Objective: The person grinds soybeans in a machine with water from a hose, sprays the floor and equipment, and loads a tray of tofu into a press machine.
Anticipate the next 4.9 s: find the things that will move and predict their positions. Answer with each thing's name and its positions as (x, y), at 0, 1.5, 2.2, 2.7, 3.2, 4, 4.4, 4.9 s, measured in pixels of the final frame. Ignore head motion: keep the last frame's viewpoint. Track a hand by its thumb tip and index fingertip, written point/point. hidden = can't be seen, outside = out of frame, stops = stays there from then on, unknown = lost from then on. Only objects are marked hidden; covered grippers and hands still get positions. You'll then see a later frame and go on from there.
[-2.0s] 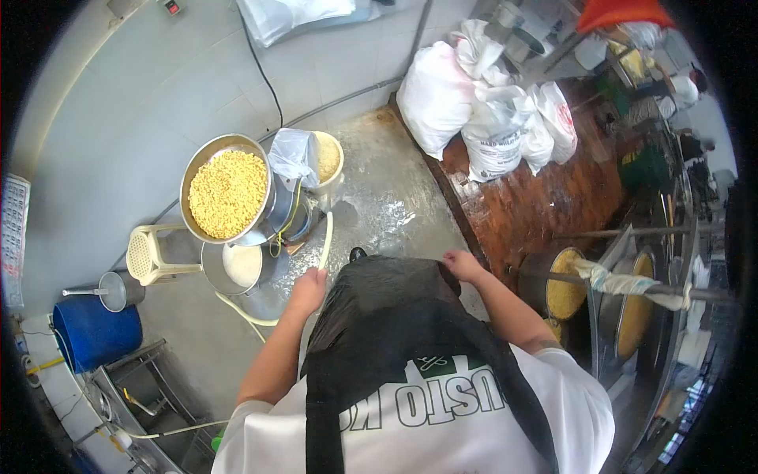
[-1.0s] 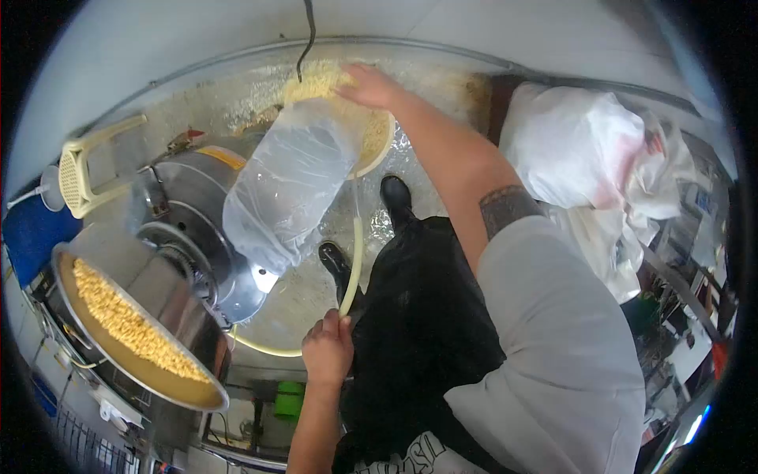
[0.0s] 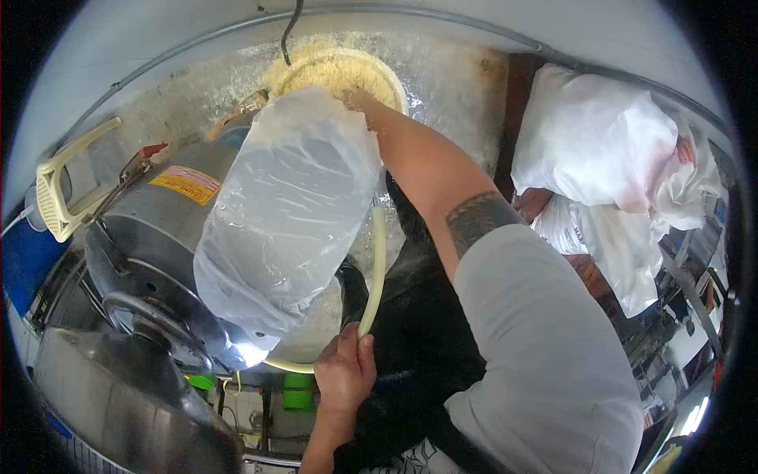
pale yellow water hose: (370, 310) (376, 313) (370, 330) (379, 331) (372, 320) (378, 325) (390, 334) (380, 362)
translucent plastic bag: (290, 211) (290, 211) (290, 211) (290, 211) (290, 211) (290, 211) (290, 211) (269, 203)
left hand: (365, 337)/(357, 324) (371, 341)/(363, 332) (366, 358)/(358, 351) (378, 353)/(372, 347) (367, 345)/(360, 342) (373, 349)/(364, 343) (384, 360)/(376, 356) (375, 383)/(366, 386)
right hand: (337, 121)/(327, 102) (300, 123)/(301, 104) (338, 103)/(337, 100) (332, 116)/(328, 102) (318, 121)/(322, 111) (328, 78)/(316, 85) (367, 91)/(343, 90) (342, 139)/(315, 144)

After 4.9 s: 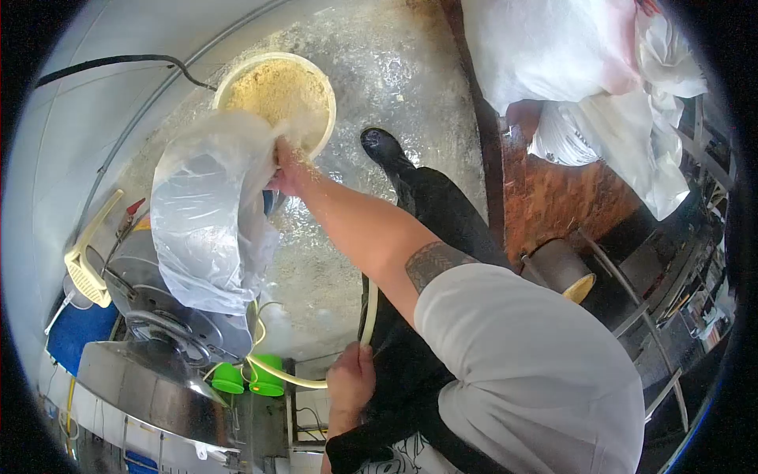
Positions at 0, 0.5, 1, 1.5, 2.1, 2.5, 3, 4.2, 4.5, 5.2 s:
pale yellow water hose: (368, 326) (369, 329) (374, 325) (375, 326) (374, 325) (376, 321) (375, 313) (343, 316) (349, 339) outside
translucent plastic bag: (216, 211) (216, 213) (216, 214) (217, 214) (219, 216) (217, 216) (204, 419) stops
left hand: (365, 347)/(361, 352) (368, 352)/(363, 356) (371, 346)/(366, 351) (372, 343)/(367, 346) (372, 344)/(365, 352) (374, 337)/(367, 344) (370, 338)/(364, 346) (346, 347)/(347, 342) (350, 365)/(346, 358) outside
right hand: (275, 133)/(260, 146) (257, 158)/(253, 164) (281, 158)/(275, 160) (277, 156)/(265, 153) (297, 172)/(297, 155) (308, 164)/(301, 134) (283, 91)/(272, 84) (294, 133)/(283, 118) (286, 133)/(280, 120) outside

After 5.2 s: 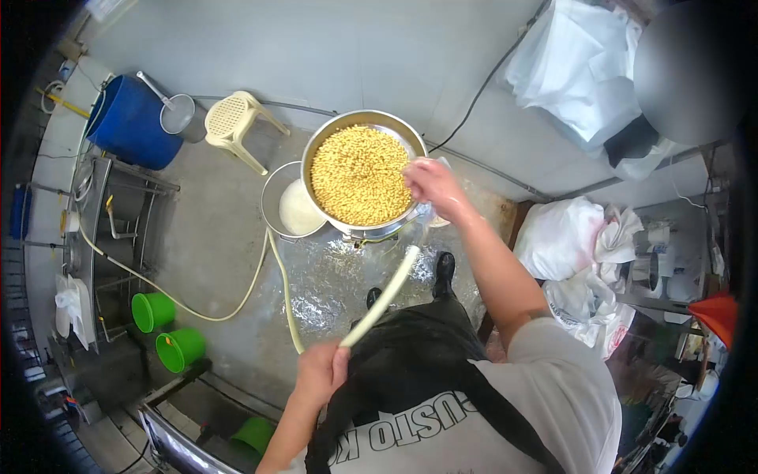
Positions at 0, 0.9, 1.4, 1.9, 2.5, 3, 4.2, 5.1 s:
pale yellow water hose: (364, 326) (319, 330) (300, 287) (264, 201) (272, 211) (273, 203) (286, 248) (307, 180)
left hand: (347, 348)/(342, 351) (314, 358)/(312, 360) (288, 316)/(289, 318) (265, 218)/(266, 229) (279, 234)/(282, 243) (276, 228)/(284, 236) (277, 271)/(279, 279) (311, 196)/(308, 193)
right hand: (407, 171)/(407, 178) (366, 196)/(368, 191) (373, 240)/(373, 216) (376, 234)/(371, 212) (373, 235)/(374, 208) (372, 236)/(379, 224) (370, 235)/(373, 217) (363, 236)/(367, 217)

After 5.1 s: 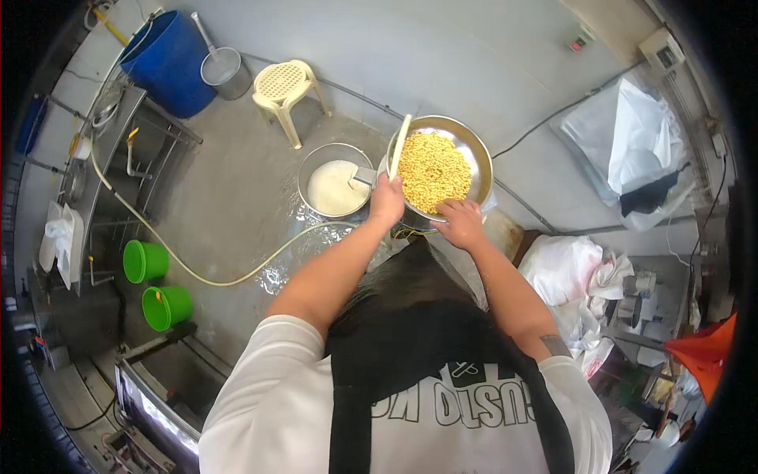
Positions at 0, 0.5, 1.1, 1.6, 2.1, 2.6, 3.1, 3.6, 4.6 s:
pale yellow water hose: (394, 162) (392, 162) (394, 162) (394, 162) (395, 162) (391, 161) (396, 163) (393, 158) (372, 155)
left hand: (398, 178)/(390, 174) (398, 178)/(389, 172) (401, 180)/(391, 172) (396, 181)/(391, 175) (398, 182)/(391, 174) (392, 181)/(387, 175) (399, 182)/(395, 180) (394, 181)/(389, 185) (384, 177)/(366, 177)
right hand: (435, 225)/(440, 210) (438, 224)/(440, 209) (442, 224)/(444, 211) (439, 226)/(443, 215) (439, 225)/(443, 213) (439, 226)/(444, 216) (439, 228)/(446, 220) (436, 228)/(445, 224) (487, 214)/(482, 221)

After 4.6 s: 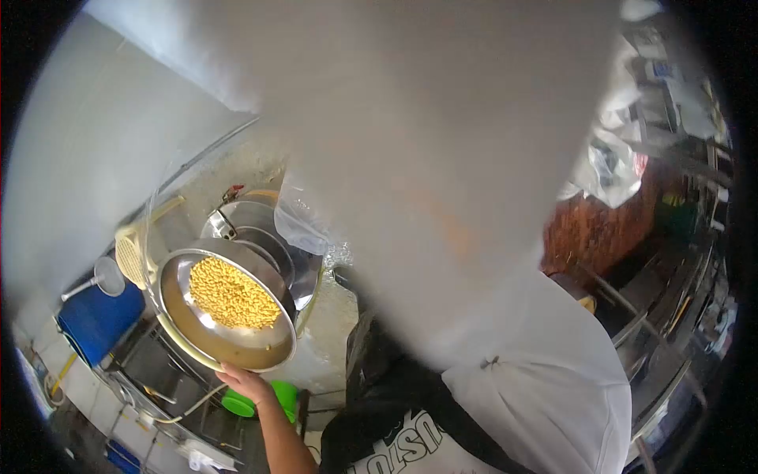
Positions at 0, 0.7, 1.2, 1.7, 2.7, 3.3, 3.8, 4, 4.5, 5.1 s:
pale yellow water hose: (199, 355) (200, 370) (198, 372) (200, 364) (198, 362) stops
translucent plastic bag: (302, 219) (302, 219) (302, 219) (310, 196) (311, 197) (317, 188) stops
left hand: (222, 364)/(219, 357) (222, 371)/(221, 372) (225, 370)/(220, 379) (221, 364)/(217, 358) (222, 362)/(218, 360) (220, 368)/(214, 368) stops
right hand: (360, 157)/(369, 159) (328, 158)/(326, 146) (341, 171)/(334, 159) (353, 160)/(351, 163) (336, 183)/(336, 177) (350, 166)/(339, 164) (353, 165)/(342, 166) (341, 181)/(347, 172) (345, 166)/(346, 158) (358, 158)/(356, 156)

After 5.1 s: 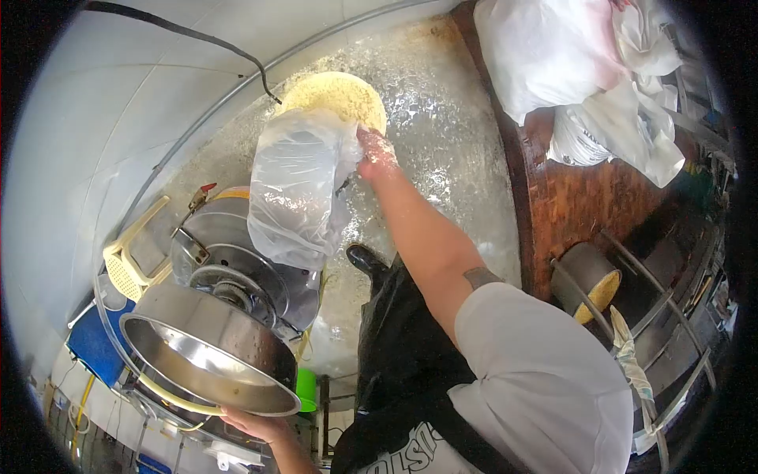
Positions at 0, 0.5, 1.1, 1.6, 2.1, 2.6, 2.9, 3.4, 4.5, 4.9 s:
pale yellow water hose: (198, 408) (197, 401) (164, 435) outside outside outside outside outside (184, 401) outside
translucent plastic bag: (302, 187) (293, 194) (298, 215) stops
left hand: (227, 406)/(217, 400) (222, 407)/(210, 397) (184, 444)/(180, 427) outside/(182, 468) outside outside outside outside (198, 411)/(197, 395) outside/(263, 471)
right hand: (356, 129)/(354, 125) (348, 130)/(344, 135) (404, 152)/(403, 148) (450, 183)/(448, 169) (493, 231)/(493, 217) (419, 309)/(427, 259) (220, 424)/(204, 399) (224, 414)/(221, 401) (300, 406)/(274, 392) (280, 425)/(267, 402)

